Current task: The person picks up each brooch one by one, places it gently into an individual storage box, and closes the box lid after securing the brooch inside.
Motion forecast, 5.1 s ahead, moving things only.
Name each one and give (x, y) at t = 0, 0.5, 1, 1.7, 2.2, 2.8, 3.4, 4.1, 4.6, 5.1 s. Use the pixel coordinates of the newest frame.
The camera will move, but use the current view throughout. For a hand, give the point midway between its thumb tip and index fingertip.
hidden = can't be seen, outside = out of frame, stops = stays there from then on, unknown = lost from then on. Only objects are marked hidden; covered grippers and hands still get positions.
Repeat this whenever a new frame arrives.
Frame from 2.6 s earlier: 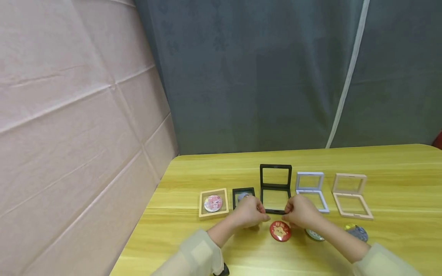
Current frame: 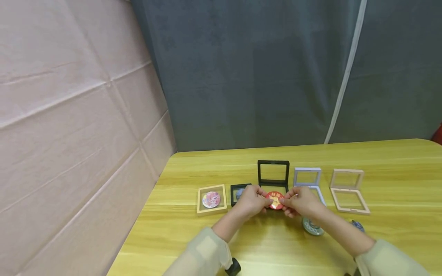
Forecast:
red round brooch with paw print: (275, 200) (275, 196) (275, 193) (274, 189) (275, 187) (274, 187) (273, 189) (273, 193) stops
left hand: (271, 202) (271, 197) (271, 194) (270, 190) (270, 189) (269, 189) (268, 192) (266, 195) stops
right hand: (283, 204) (282, 200) (282, 196) (280, 192) (280, 190) (280, 189) (280, 192) (280, 196) stops

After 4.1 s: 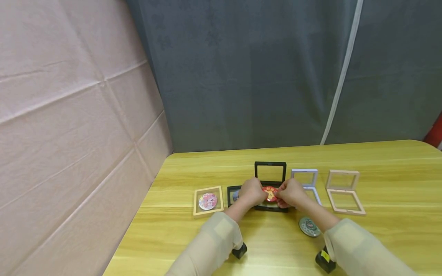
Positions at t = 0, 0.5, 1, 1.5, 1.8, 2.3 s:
right hand: (277, 197) (277, 197) (277, 198) (277, 199) (278, 199) (287, 202)

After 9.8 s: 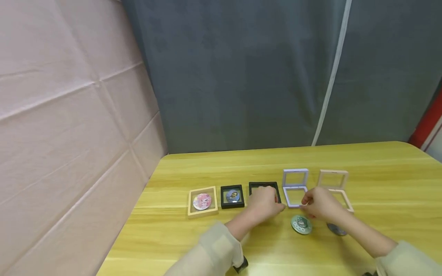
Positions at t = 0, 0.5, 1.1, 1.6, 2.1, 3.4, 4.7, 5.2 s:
green round brooch: (301, 225) (301, 225) (302, 224) (302, 223) (301, 217) (300, 199) (299, 193) (299, 193)
left hand: (280, 210) (293, 227) (294, 228) (293, 226) (292, 219) (294, 200) (294, 195) (295, 195)
right hand: (304, 212) (313, 229) (312, 231) (313, 229) (312, 223) (310, 206) (309, 199) (308, 198)

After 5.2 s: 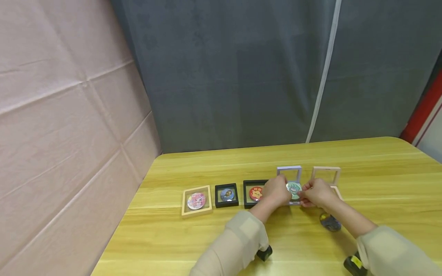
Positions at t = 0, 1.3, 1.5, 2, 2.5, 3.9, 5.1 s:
left hand: (288, 192) (290, 192) (289, 192) (289, 195) (289, 196) (283, 173) (289, 186)
right hand: (302, 196) (302, 197) (302, 197) (301, 198) (301, 197) (301, 208) (302, 207)

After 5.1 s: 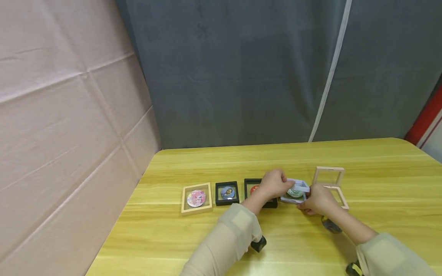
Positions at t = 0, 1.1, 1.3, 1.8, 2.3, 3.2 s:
left hand: (291, 186) (293, 197) (293, 197) (294, 197) (293, 197) (323, 226)
right hand: (303, 208) (303, 208) (303, 208) (303, 208) (304, 207) (342, 222)

